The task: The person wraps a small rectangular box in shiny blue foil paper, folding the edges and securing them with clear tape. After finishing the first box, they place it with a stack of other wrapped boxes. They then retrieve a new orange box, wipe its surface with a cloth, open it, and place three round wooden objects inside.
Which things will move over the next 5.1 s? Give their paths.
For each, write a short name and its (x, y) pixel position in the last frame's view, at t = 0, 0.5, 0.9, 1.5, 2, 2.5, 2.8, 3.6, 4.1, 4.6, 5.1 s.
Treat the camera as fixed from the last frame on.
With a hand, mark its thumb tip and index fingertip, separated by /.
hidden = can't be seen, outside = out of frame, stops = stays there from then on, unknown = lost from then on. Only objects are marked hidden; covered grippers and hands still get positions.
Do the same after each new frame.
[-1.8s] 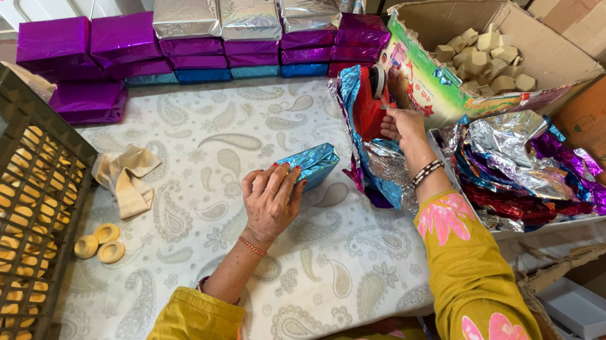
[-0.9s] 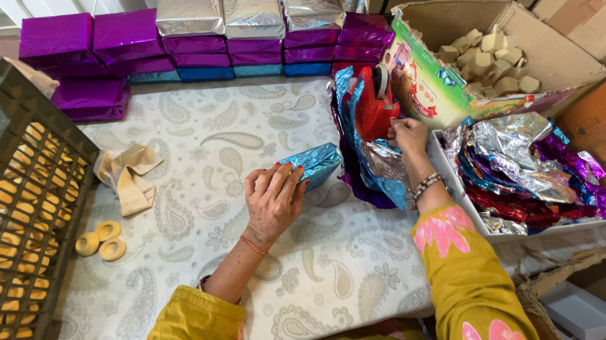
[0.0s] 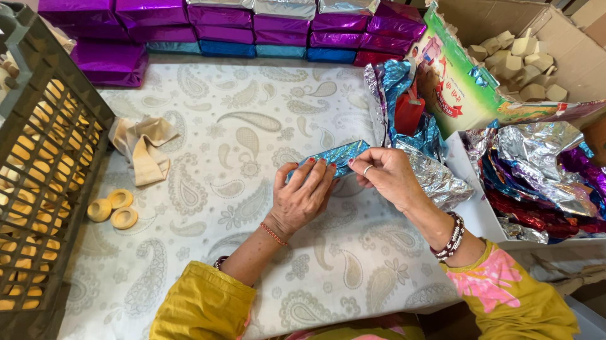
blue foil-wrapped box: (330, 162) (333, 166) (334, 162) (332, 153) (321, 152) (312, 144) (311, 146) (300, 141) (259, 126) (180, 34) (155, 45)
left hand: (331, 176)/(331, 164) (335, 181)/(334, 171) (332, 177)/(333, 164) (324, 168)/(319, 150) (317, 163)/(306, 148) (284, 143)/(275, 138) (282, 144)/(275, 144) (275, 145)/(265, 142) (234, 136)/(225, 137) (155, 46)/(141, 48) (131, 51)/(119, 59)
right hand: (353, 163)/(353, 169) (353, 171)/(367, 183) (358, 173)/(377, 181) (344, 186)/(345, 185) (349, 182)/(354, 152) (355, 173)/(353, 152) (349, 180)/(344, 159) (347, 178)/(342, 161) (347, 180)/(342, 166) (345, 176)/(339, 166) (346, 176)/(341, 173)

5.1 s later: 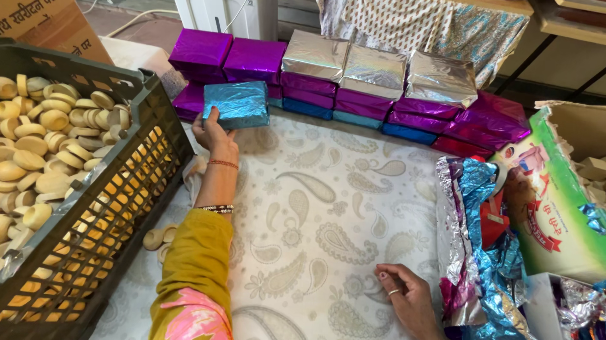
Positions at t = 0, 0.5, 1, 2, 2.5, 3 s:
blue foil-wrapped box: (236, 104) (207, 96) (201, 98) (197, 92) stops
left hand: (214, 109)/(204, 112) (181, 96)/(185, 108) (198, 104)/(193, 125) (247, 118)/(234, 119) (297, 140)/(284, 130) (299, 175)/(288, 155)

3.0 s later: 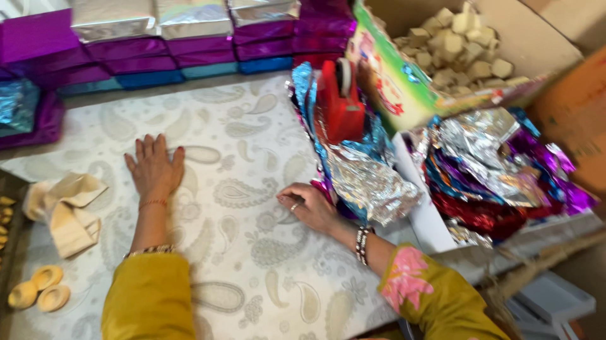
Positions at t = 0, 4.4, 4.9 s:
right hand: (282, 200)/(280, 198) outside outside

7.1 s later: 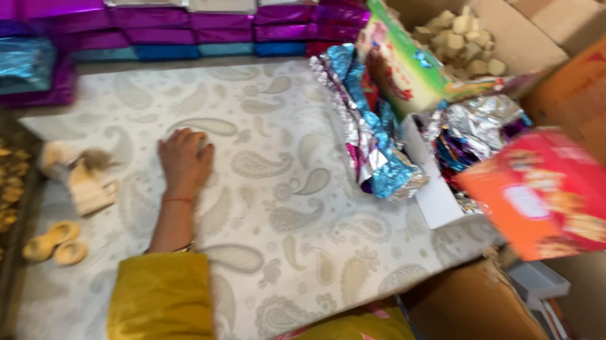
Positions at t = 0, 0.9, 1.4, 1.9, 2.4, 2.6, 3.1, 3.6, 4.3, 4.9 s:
orange and red printed box: (538, 194) (246, 146) (248, 146) (258, 152) (251, 146) (254, 148) (255, 126) (268, 137) (291, 128) (277, 127)
cream wiping cloth: (80, 178) (80, 178) (88, 194) (238, 127) (290, 126) (286, 129) (301, 117) (293, 108) (277, 129) (295, 115)
left hand: (210, 148)/(203, 138) (196, 143)/(195, 132) (115, 157)/(98, 142) (228, 118)/(229, 107) (220, 131)/(210, 132) (233, 129)/(222, 138) (250, 141)/(203, 117) (268, 146)/(237, 120) (282, 155)/(266, 120) (279, 151)/(247, 116)
right hand: (561, 230)/(573, 217) (280, 128)/(278, 133) (281, 130)/(278, 136) (262, 157)/(278, 116) (287, 126)/(291, 119) (284, 129)/(289, 123) (297, 123)/(300, 103) (273, 130)/(265, 109) (272, 151)/(266, 137) (289, 137)/(288, 118)

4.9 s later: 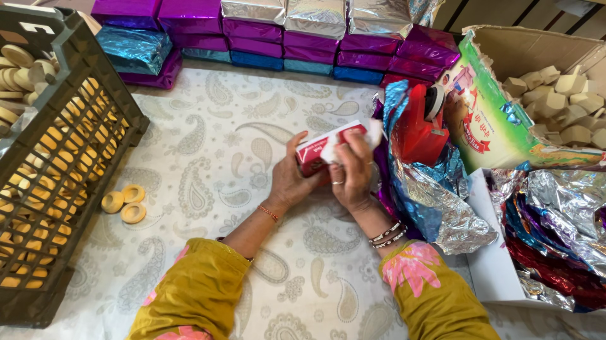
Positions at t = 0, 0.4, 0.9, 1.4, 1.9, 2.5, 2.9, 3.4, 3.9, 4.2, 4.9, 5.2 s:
orange and red printed box: (329, 149) (320, 152) (302, 147) (327, 154) (294, 135) (329, 156) (326, 152) (298, 128) (342, 157) (335, 158) (341, 155) (336, 159)
cream wiping cloth: (350, 142) (350, 136) (339, 139) (357, 170) (331, 171) (356, 129) (355, 126) (341, 145) (313, 161) (353, 143) (312, 145) (365, 125)
left hand: (326, 172)/(304, 133) (315, 161)/(294, 127) (286, 140)/(272, 123) (312, 163)/(296, 137) (292, 147)/(253, 121) (318, 165)/(295, 123) (311, 157)/(282, 118) (290, 139)/(248, 114) (332, 175)/(316, 135) (331, 177)/(309, 133) (329, 170)/(318, 139) (329, 175)/(308, 138)
right hand: (339, 162)/(342, 143) (356, 144)/(358, 122) (335, 147)/(339, 127) (363, 139)/(354, 126) (321, 158)/(325, 134) (363, 144)/(361, 131) (366, 139)/(363, 129) (355, 145)/(353, 134) (301, 177)/(302, 146) (352, 144)/(358, 122) (300, 187)/(291, 154) (353, 137)/(364, 113)

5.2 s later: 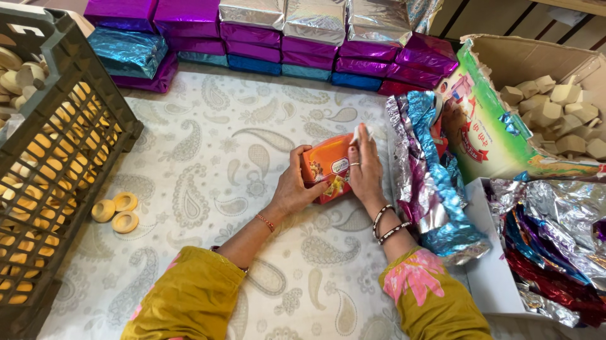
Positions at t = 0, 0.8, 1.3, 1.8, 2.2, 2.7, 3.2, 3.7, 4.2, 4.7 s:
orange and red printed box: (334, 168) (325, 172) (300, 147) (313, 156) (312, 164) (328, 175) (345, 171) (336, 174) (307, 153) (320, 159)
cream wiping cloth: (365, 135) (360, 193) (345, 176) (343, 179) (345, 180) (373, 151) (305, 165) (367, 144) (352, 174) (327, 161)
left hand: (327, 184)/(307, 146) (308, 161)/(300, 147) (282, 146)/(268, 139) (311, 168)/(278, 136) (286, 146)/(257, 126) (317, 175)/(304, 146) (326, 186)/(316, 152) (330, 182)/(314, 148) (286, 151)/(269, 130) (320, 168)/(291, 138)
right hand: (352, 146)/(363, 123) (370, 142)/(344, 138) (345, 153)/(331, 148) (342, 152)/(327, 148) (342, 156)/(333, 155) (381, 142)/(371, 144) (304, 185)/(295, 160) (364, 141)/(358, 132) (350, 159)/(344, 148) (323, 174)/(328, 151)

